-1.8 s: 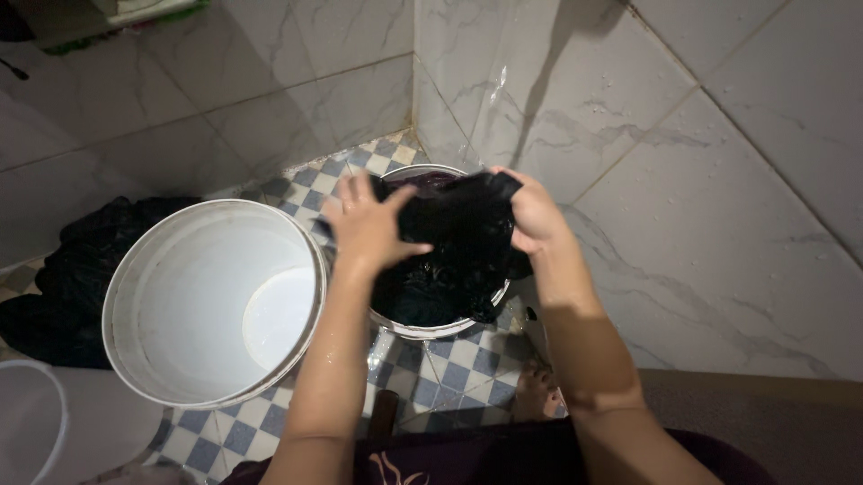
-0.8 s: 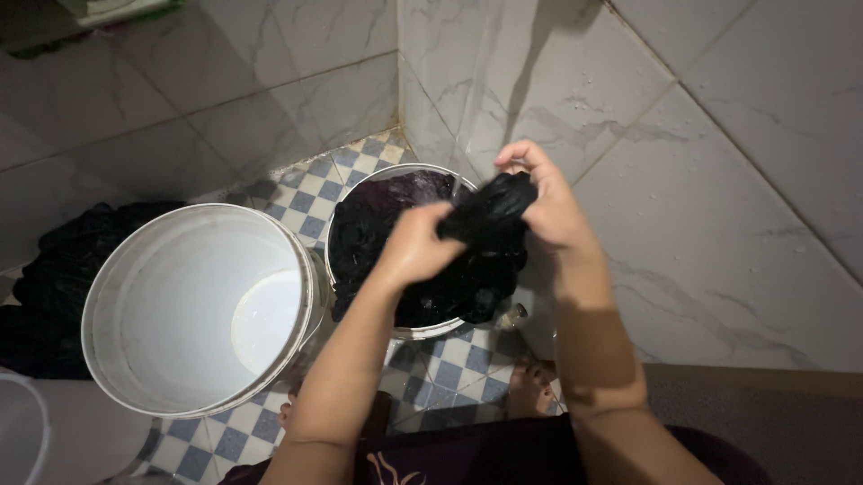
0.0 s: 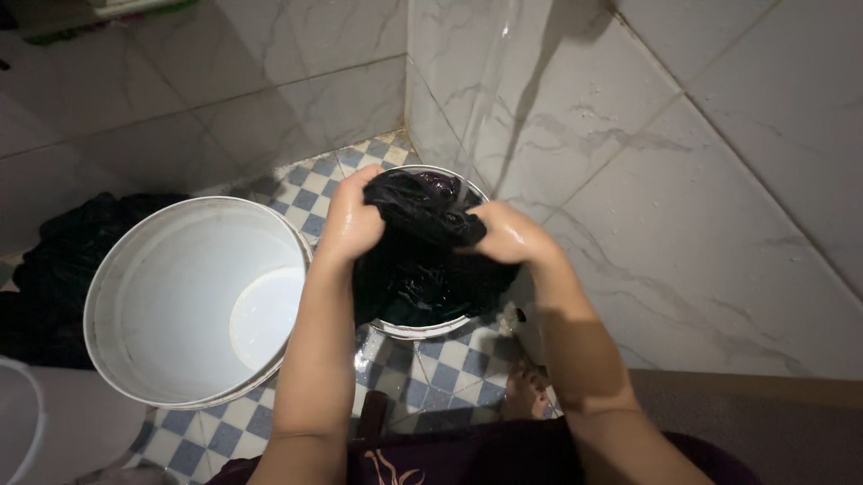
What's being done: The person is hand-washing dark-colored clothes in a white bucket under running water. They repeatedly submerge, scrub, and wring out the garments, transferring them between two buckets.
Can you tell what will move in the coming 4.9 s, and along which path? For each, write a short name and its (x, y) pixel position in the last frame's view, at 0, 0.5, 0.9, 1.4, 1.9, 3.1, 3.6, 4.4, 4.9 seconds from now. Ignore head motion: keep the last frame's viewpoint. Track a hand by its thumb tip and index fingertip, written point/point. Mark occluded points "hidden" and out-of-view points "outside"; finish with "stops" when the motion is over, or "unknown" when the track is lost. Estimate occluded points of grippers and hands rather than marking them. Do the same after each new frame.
wet black garment: (429, 245) (430, 253) (439, 240) (433, 236) (442, 247) (435, 245) (439, 251) (441, 250) (447, 254)
left hand: (387, 201)/(390, 189) (397, 220)/(414, 193) (405, 222)/(404, 210) (405, 204)/(424, 184) (419, 197)/(430, 197) (419, 206)/(436, 207) (415, 209)/(425, 201) (444, 242)/(439, 226) (421, 222)/(437, 209)
right hand: (470, 247)/(467, 234) (495, 257)/(482, 228) (511, 188)/(488, 183) (448, 219)/(453, 193) (471, 191)/(466, 187) (469, 230)/(476, 200) (464, 220)/(463, 210) (484, 207)/(470, 186) (460, 200)/(455, 194)

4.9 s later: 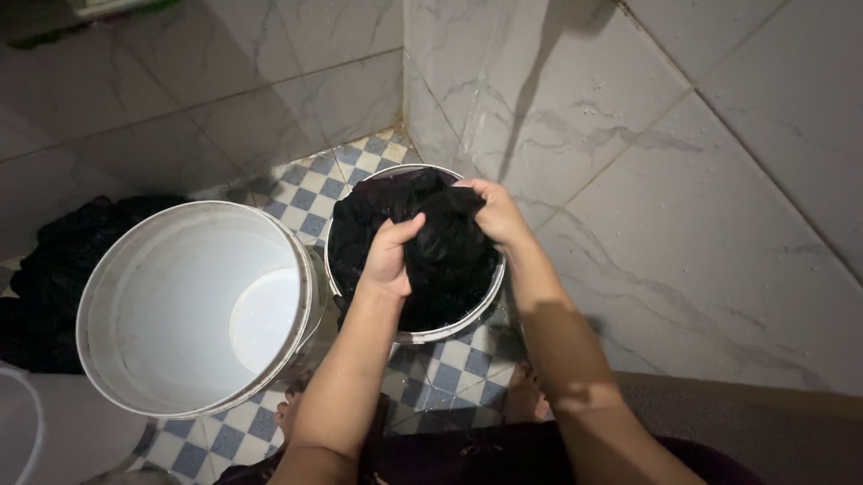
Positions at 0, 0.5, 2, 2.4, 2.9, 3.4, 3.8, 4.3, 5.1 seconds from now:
wet black garment: (445, 249) (442, 238) (429, 238) (419, 237) (391, 231) (402, 210) (404, 216) (437, 230) (429, 232)
left hand: (418, 217)/(435, 204) (418, 209)/(433, 197) (403, 242)/(394, 239) (416, 226)/(412, 210) (314, 181)/(329, 174) (284, 202)/(294, 187) (342, 232)/(355, 179) (369, 273)/(329, 272) (381, 159)/(398, 163)
right hand: (458, 193)/(453, 186) (461, 209)/(451, 184) (476, 173)/(492, 172) (450, 181)/(455, 179) (466, 167)/(504, 127) (533, 149)/(530, 136) (420, 222)/(429, 181) (543, 136)/(549, 137) (444, 212)/(451, 209)

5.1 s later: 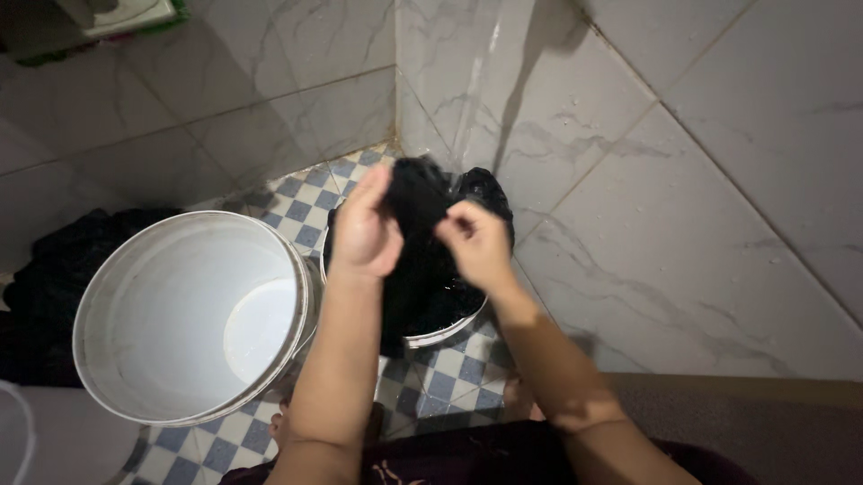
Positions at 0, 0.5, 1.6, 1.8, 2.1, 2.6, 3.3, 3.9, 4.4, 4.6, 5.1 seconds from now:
wet black garment: (423, 242) (437, 252) (414, 241) (428, 241) (436, 239) (440, 226) (431, 248) (420, 254) (422, 254) (421, 257) (442, 253)
left hand: (378, 173)/(394, 177) (415, 238)/(402, 227) (321, 193)/(332, 193) (368, 194)/(355, 207) (382, 176)/(401, 186) (445, 208)/(400, 211) (407, 215)/(406, 216) (369, 183)/(380, 194) (358, 185)/(343, 204) (388, 187)/(376, 205) (450, 229)/(442, 227)
right hand: (439, 224)/(445, 221) (496, 195)/(491, 209) (508, 207)/(501, 194) (507, 201)/(498, 187) (502, 194)/(508, 172) (465, 196)/(468, 202) (466, 205)/(478, 210) (431, 240)/(434, 224) (505, 175)/(512, 186) (427, 212)/(440, 203) (482, 197)/(495, 200)

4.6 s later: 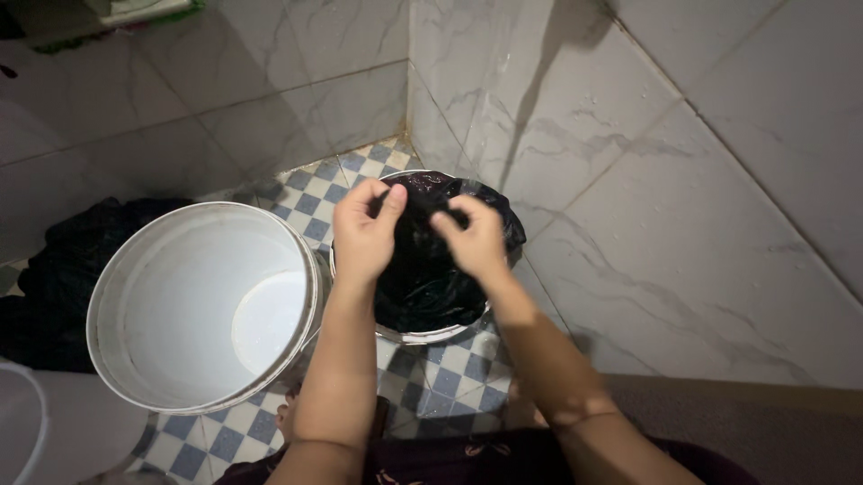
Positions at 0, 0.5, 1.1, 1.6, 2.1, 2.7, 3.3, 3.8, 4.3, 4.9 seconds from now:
wet black garment: (429, 256) (451, 252) (448, 264) (417, 246) (440, 255) (430, 256) (448, 243) (454, 260) (453, 255) (460, 251)
left hand: (398, 184)/(386, 202) (460, 228)/(451, 226) (474, 228)/(462, 222) (310, 218)/(329, 219) (448, 235)/(414, 222) (393, 228)/(420, 220) (412, 190)/(403, 189) (462, 237)/(442, 224) (454, 261)/(421, 256) (479, 257)/(459, 227)
right hand: (436, 210)/(449, 201) (494, 197)/(507, 200) (476, 216)/(483, 208) (461, 220)/(479, 219) (460, 213)/(456, 200) (428, 218)/(448, 201) (516, 182)/(513, 187) (495, 207)/(498, 209) (498, 182)/(485, 195) (516, 189)/(501, 195)

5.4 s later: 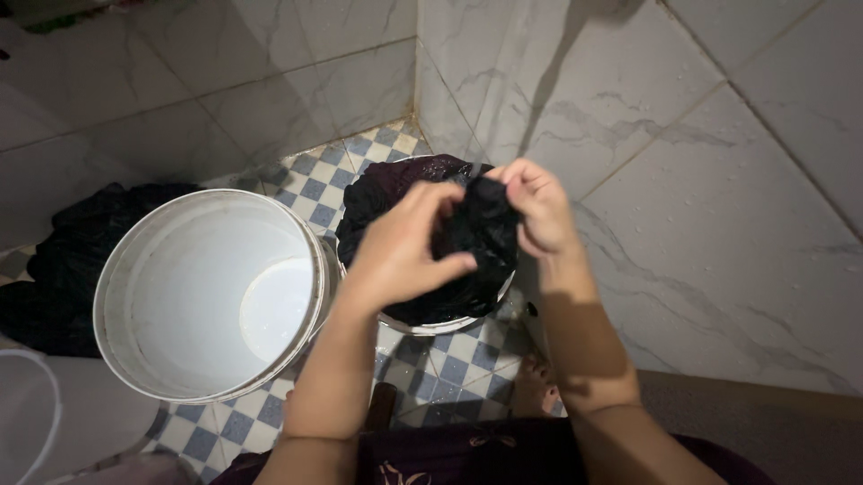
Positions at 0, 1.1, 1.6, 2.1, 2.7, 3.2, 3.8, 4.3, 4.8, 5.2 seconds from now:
wet black garment: (468, 240) (436, 253) (436, 243) (463, 216) (452, 249) (447, 252) (438, 254) (408, 258) (434, 244) (458, 233)
left hand: (461, 264)/(450, 209) (440, 261)/(427, 214) (411, 231)/(405, 207) (447, 271)/(411, 187) (444, 327)/(460, 221) (473, 302)/(462, 216) (440, 262)/(438, 214) (407, 240)/(394, 197) (474, 231)/(436, 209) (485, 245)/(469, 227)
right hand: (507, 183)/(500, 185) (449, 251)/(446, 204) (445, 235)/(457, 196) (541, 191)/(556, 180) (496, 274)/(469, 220) (486, 233)/(471, 207) (468, 266)/(467, 215) (430, 267)/(429, 238) (476, 201)/(470, 199) (497, 206)/(483, 198)

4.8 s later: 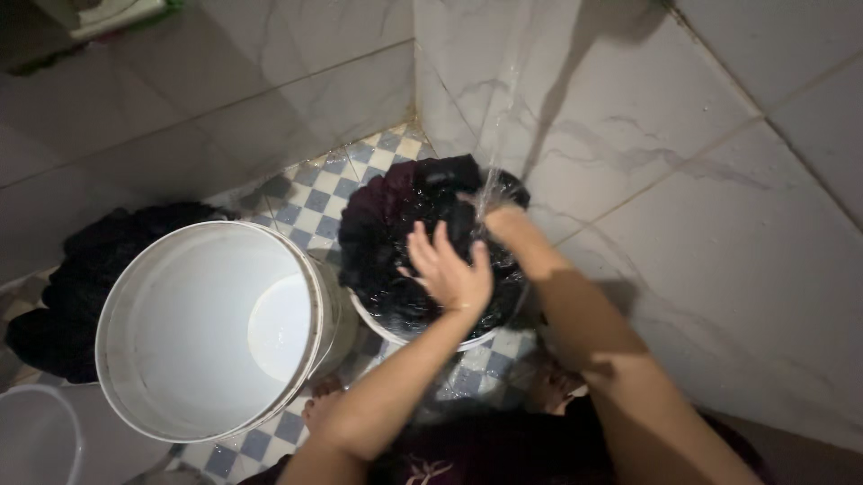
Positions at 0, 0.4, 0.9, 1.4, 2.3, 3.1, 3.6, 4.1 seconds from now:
wet black garment: (438, 253) (462, 243) (450, 267) (460, 244) (465, 264) (467, 257) (457, 270) (448, 257)
left hand: (480, 242)/(439, 220) (492, 256)/(474, 239) (407, 237)/(378, 224) (459, 318)/(457, 231) (455, 326)/(462, 244) (414, 311)/(420, 299) (433, 269)/(406, 235) (439, 203)/(425, 211)
right hand: (480, 204)/(474, 202) (502, 213)/(488, 204) (486, 268)/(482, 234) (492, 248)/(491, 237) (488, 314)/(492, 300) (422, 317)/(426, 313) (465, 234)/(492, 182) (438, 248)/(460, 207)

